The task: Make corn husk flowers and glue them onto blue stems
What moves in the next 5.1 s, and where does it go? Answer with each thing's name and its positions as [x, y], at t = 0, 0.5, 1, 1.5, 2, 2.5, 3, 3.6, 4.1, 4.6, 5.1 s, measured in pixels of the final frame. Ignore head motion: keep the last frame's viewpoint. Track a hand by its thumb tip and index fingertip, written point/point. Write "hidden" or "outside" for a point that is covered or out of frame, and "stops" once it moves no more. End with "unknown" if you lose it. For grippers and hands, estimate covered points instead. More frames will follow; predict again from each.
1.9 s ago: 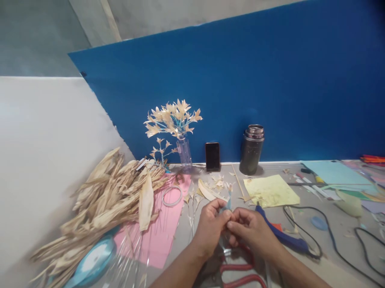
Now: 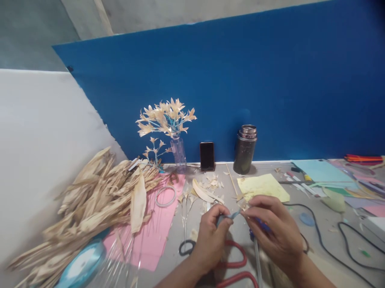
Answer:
corn husk flower with blue ribbon-wrapped stem: [236, 214] [237, 211] [239, 218] [242, 221] [234, 211] [238, 214] [236, 211] [222, 198] [226, 197] [227, 197] [229, 200]
right hand: [250, 212]/[244, 214] [251, 212]/[244, 212] [241, 214]/[235, 218] [242, 214]/[245, 217] [238, 216]/[228, 210] [238, 213]/[237, 218] [237, 208]/[232, 211] [277, 237]/[269, 232] [279, 242]/[263, 230] [267, 242]/[253, 230] [260, 237]/[254, 234]

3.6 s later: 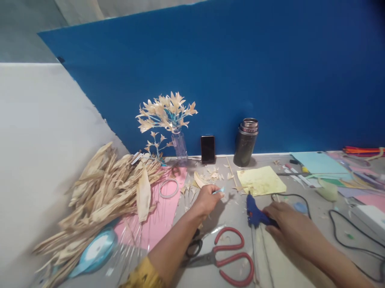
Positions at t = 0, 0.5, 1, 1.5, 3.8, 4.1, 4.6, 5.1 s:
corn husk flower with blue ribbon-wrapped stem: [223, 190] [226, 189] [227, 190] [228, 192] [230, 193] [230, 191] [243, 199] [247, 207]
blue hot glue gun: [256, 214] [256, 217] [256, 217] [254, 216] [257, 214] [267, 212] [260, 222] [260, 222]
left hand: [226, 194]/[221, 196] [228, 194]/[224, 196] [226, 195]/[226, 195] [228, 197]/[225, 196] [227, 198]/[225, 197] [229, 198]/[224, 197] [244, 209]/[234, 205] [250, 213]/[239, 211]
right hand: [271, 224]/[265, 219] [274, 227]/[259, 218] [263, 229]/[251, 219] [256, 225]/[251, 222] [266, 227]/[263, 230] [275, 220]/[274, 215] [258, 203]/[252, 204] [250, 199]/[257, 207]

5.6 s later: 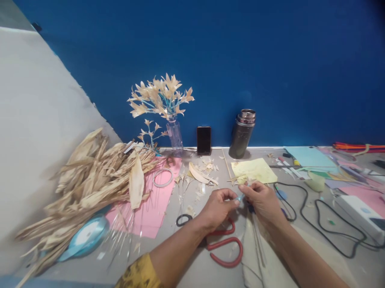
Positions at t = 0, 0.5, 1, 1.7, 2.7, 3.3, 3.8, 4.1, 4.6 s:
corn husk flower with blue ribbon-wrapped stem: [241, 196] [244, 197] [246, 197] [246, 197] [244, 194] [243, 198] [244, 198] [246, 201] [246, 206]
left hand: [246, 201]/[236, 202] [244, 208]/[237, 204] [244, 206]/[238, 205] [250, 211]/[238, 210] [249, 212]/[238, 209] [243, 210]/[236, 210] [241, 214]/[233, 209] [235, 213]/[230, 210] [235, 213]/[238, 211]
right hand: [239, 185]/[250, 195] [249, 189]/[246, 192] [249, 190]/[253, 197] [249, 191]/[244, 195] [253, 187]/[242, 190] [240, 189]/[248, 199] [242, 189]/[250, 200] [246, 190]/[252, 199] [245, 195]/[252, 202]

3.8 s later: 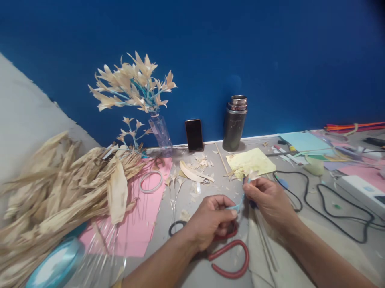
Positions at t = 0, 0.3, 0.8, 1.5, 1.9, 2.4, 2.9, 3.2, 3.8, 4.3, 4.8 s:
corn husk flower with blue ribbon-wrapped stem: [244, 194] [247, 198] [247, 204] [248, 205] [251, 203] [250, 200] [251, 204] [248, 209] [248, 210] [211, 179] [203, 182]
left hand: [242, 214]/[233, 209] [236, 215]/[229, 211] [236, 214]/[239, 212] [237, 218]/[231, 215] [248, 225]/[236, 218] [240, 220]/[236, 217] [245, 218]/[234, 218] [248, 220]/[244, 224] [250, 228]/[243, 226] [219, 188]/[215, 192] [205, 178]/[202, 182]
right hand: [241, 184]/[251, 195] [245, 185]/[253, 194] [245, 190]/[253, 198] [246, 192]/[254, 201] [250, 190]/[257, 201] [250, 185]/[258, 196] [249, 190]/[256, 199] [247, 195]/[252, 204] [243, 199]/[251, 208] [262, 191]/[257, 193] [267, 202]/[253, 191]

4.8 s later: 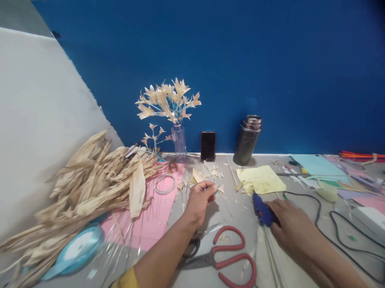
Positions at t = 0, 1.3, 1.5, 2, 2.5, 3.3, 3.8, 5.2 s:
corn husk flower with blue ribbon-wrapped stem: [217, 190] [215, 196] [215, 196] [215, 196] [215, 196] [216, 195] [236, 200] [247, 208]
blue hot glue gun: [263, 211] [243, 218] [243, 219] [243, 219] [243, 220] [265, 203] [298, 221] [298, 221]
left hand: [219, 187]/[215, 190] [219, 190]/[215, 191] [219, 191]/[216, 191] [219, 191]/[216, 191] [219, 192]/[215, 192] [220, 191]/[215, 189] [240, 216]/[235, 213] [248, 226]/[239, 226]
right hand: [277, 221]/[263, 207] [251, 230]/[240, 221] [251, 231]/[240, 226] [252, 230]/[240, 225] [252, 229]/[244, 229] [272, 212]/[267, 205] [238, 196]/[229, 202] [248, 192]/[256, 203]

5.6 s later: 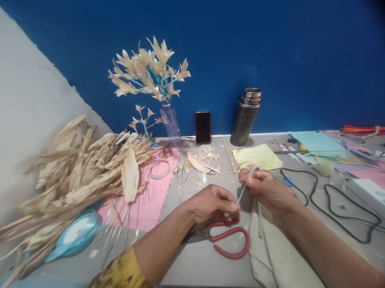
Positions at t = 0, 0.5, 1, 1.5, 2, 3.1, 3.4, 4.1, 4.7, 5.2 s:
corn husk flower with blue ribbon-wrapped stem: [243, 189] [245, 186] [243, 176] [245, 179] [240, 171] [223, 161] [223, 158] [227, 161] [239, 167] [243, 166]
left hand: [244, 210]/[236, 210] [239, 203]/[237, 202] [240, 200]/[235, 202] [237, 194]/[231, 193] [233, 190]/[226, 190] [222, 173]/[217, 179] [221, 173]/[217, 177] [221, 177]/[219, 179] [233, 183]/[228, 186] [229, 180]/[228, 189]
right hand: [246, 179]/[250, 188] [244, 173]/[256, 182] [250, 170]/[237, 169] [249, 169]/[254, 180] [260, 158]/[251, 158] [269, 151]/[273, 170] [244, 184]/[249, 185] [232, 189]/[234, 199] [233, 180]/[231, 181] [234, 179]/[236, 188]

